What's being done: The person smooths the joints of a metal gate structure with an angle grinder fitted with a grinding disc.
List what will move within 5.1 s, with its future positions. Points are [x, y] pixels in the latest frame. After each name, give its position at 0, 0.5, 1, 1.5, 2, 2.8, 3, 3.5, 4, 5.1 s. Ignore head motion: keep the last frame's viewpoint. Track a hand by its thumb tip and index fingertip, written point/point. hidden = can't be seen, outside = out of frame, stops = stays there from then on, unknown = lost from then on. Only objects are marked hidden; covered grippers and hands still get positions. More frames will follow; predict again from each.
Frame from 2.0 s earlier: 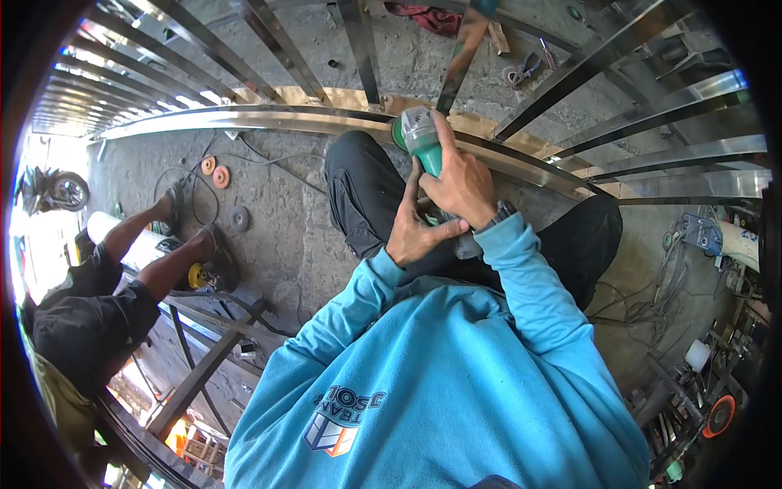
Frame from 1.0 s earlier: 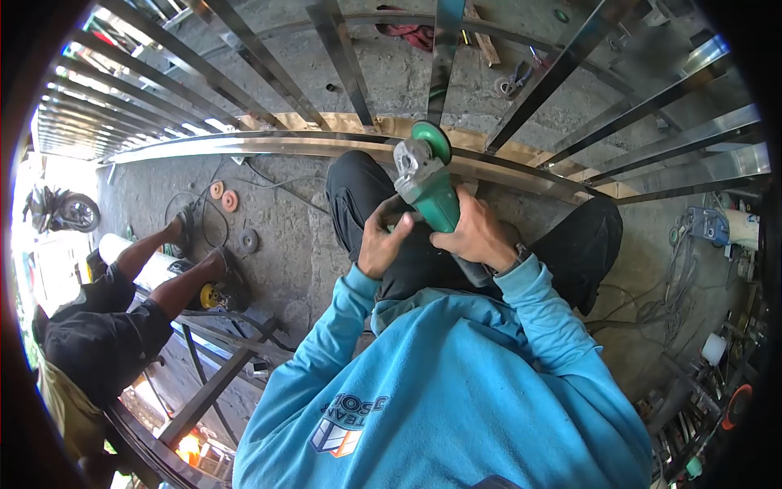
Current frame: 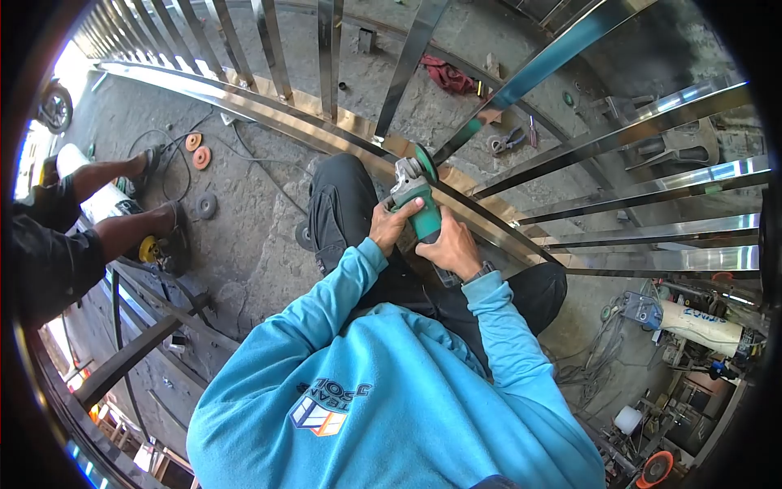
green angle grinder: [423, 213] [416, 208] [409, 206] [434, 245] [421, 217] [405, 210] [397, 205] [401, 205] [414, 264] [416, 212]
left hand: [421, 201]/[419, 194] [417, 196]/[414, 193] [411, 185]/[388, 184] [432, 234]/[426, 228] [418, 203]/[402, 201] [405, 190]/[389, 187] [398, 182]/[384, 179] [400, 183]/[382, 177] [409, 268]/[421, 264] [400, 250]/[388, 226]
right hand: [422, 244]/[441, 212] [411, 242]/[433, 212] [397, 234]/[423, 204] [430, 278]/[450, 246] [417, 247]/[437, 218] [394, 235]/[421, 213] [378, 227]/[410, 210] [378, 228]/[408, 207] [400, 302]/[436, 256] [409, 236]/[420, 187]

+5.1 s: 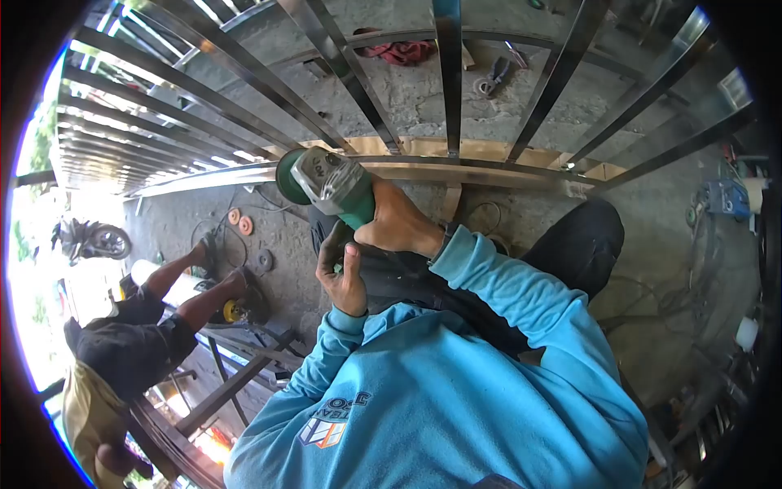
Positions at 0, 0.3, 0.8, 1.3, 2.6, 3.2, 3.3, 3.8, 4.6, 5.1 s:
green angle grinder: [354, 205] [384, 210] [385, 216] [367, 205] [352, 182] [353, 178] [354, 179] [355, 177] [358, 188] [356, 192]
left hand: [351, 244]/[342, 226] [382, 276]/[386, 276] [370, 299]/[383, 289] [339, 267]/[345, 263] [341, 234]/[333, 197] [348, 230]/[341, 199] [348, 230]/[344, 201] [348, 227]/[340, 197] [356, 254]/[342, 211] [355, 260]/[341, 214]
right hand: [354, 228]/[351, 181] [369, 229]/[362, 206] [371, 228]/[361, 214] [352, 201]/[348, 203] [354, 165]/[359, 171] [359, 159]/[363, 172] [356, 162]/[362, 172] [355, 158]/[365, 165] [361, 171]/[370, 174] [359, 175]/[369, 175]

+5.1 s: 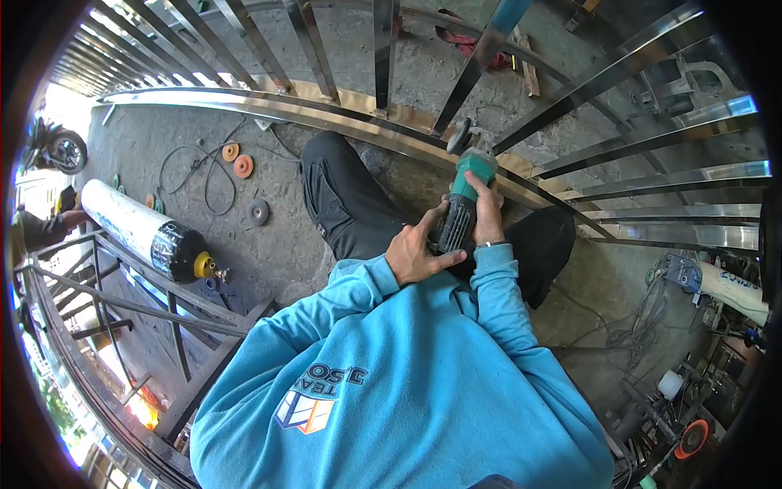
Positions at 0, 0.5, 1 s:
left hand: [460, 258]/[440, 202] [454, 267]/[438, 208] [442, 266]/[424, 201]

